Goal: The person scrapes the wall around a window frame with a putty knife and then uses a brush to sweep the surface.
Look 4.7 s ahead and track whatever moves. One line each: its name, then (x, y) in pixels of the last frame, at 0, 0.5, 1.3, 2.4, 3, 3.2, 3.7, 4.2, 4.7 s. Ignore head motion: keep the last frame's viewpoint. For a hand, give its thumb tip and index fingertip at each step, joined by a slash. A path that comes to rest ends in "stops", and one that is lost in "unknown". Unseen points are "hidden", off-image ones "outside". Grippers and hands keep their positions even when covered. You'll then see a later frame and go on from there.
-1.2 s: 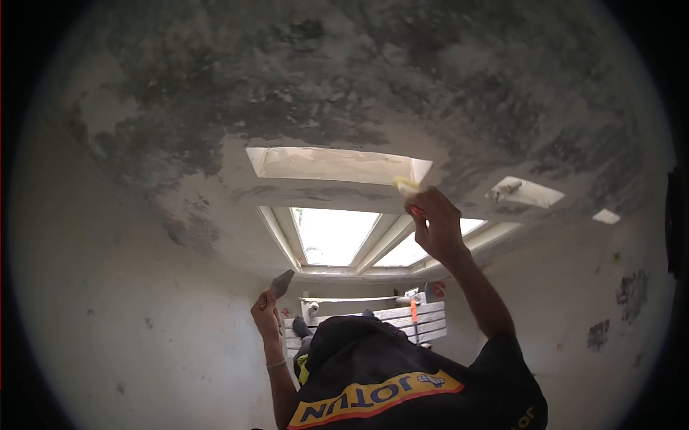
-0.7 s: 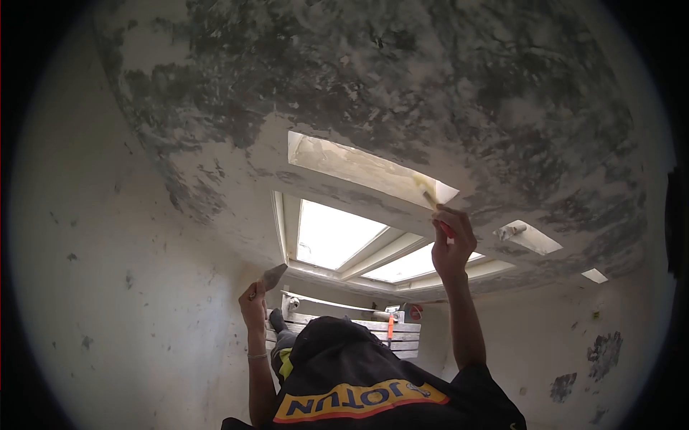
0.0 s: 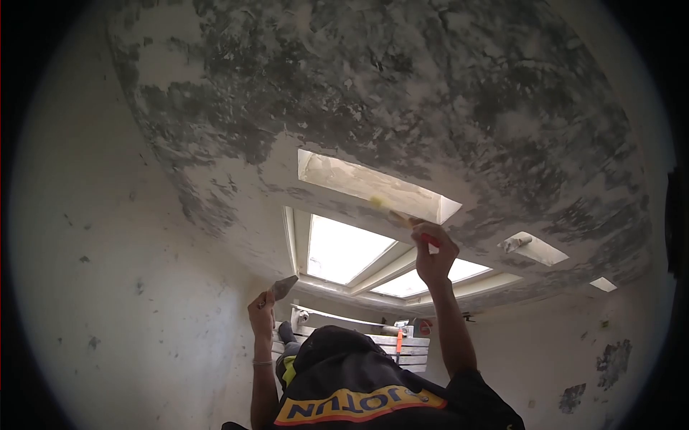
paint brush with red-tipped handle: (401, 219) (389, 197) (331, 199) (354, 212) (387, 264) (370, 258) (252, 247) (308, 265) (362, 281)
metal putty knife: (279, 290) (279, 293) (268, 297) (266, 297) (314, 286) (317, 295) (309, 291) (324, 309) (325, 257)
left hand: (271, 292)/(278, 297) (271, 295)/(278, 301) (259, 299)/(267, 308) (259, 299)/(267, 302) (306, 286)/(310, 289) (310, 292)/(312, 293) (304, 290)/(302, 288) (315, 293)/(315, 303) (322, 245)/(318, 246)
right hand: (416, 230)/(415, 228) (392, 220)/(389, 219) (350, 203)/(343, 200) (370, 217)/(372, 210) (411, 282)/(403, 272) (397, 279)/(384, 264) (255, 246)/(247, 235) (280, 252)/(270, 243) (344, 287)/(344, 283)

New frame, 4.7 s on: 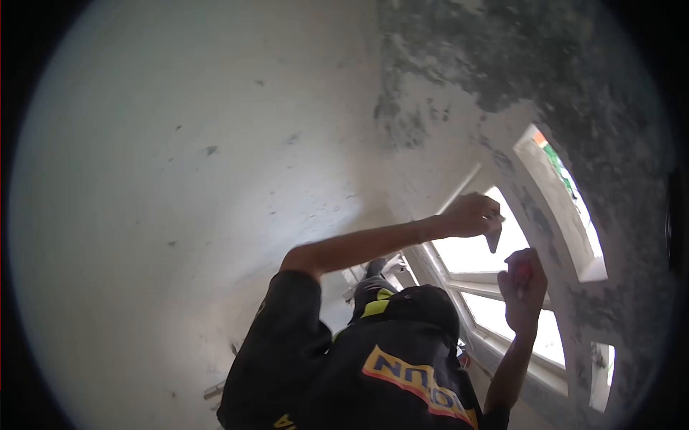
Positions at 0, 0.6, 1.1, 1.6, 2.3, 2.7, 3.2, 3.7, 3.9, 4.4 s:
paint brush with red-tipped handle: (522, 276) (395, 275) (518, 316) hidden hidden hidden hidden (508, 243) (534, 278) (567, 416)
metal putty knife: (493, 233) (520, 245) (550, 282) (579, 327) hidden hidden hidden hidden hidden (408, 235)
left hand: (500, 221)/(493, 220) (531, 243)/(522, 239) (555, 292)/(539, 286) (534, 332)/(522, 325) (513, 331)/(502, 325) (508, 325)/(499, 318) (504, 302)/(496, 297) (506, 268)/(501, 262) (519, 268)/(516, 260) (408, 220)/(407, 229)
right hand: (504, 269)/(507, 266) (365, 270)/(362, 261) (363, 321)/(361, 309) outside outside outside/(362, 427) (503, 375)/(480, 393) (462, 294)/(463, 291) (536, 302)/(531, 289) outside

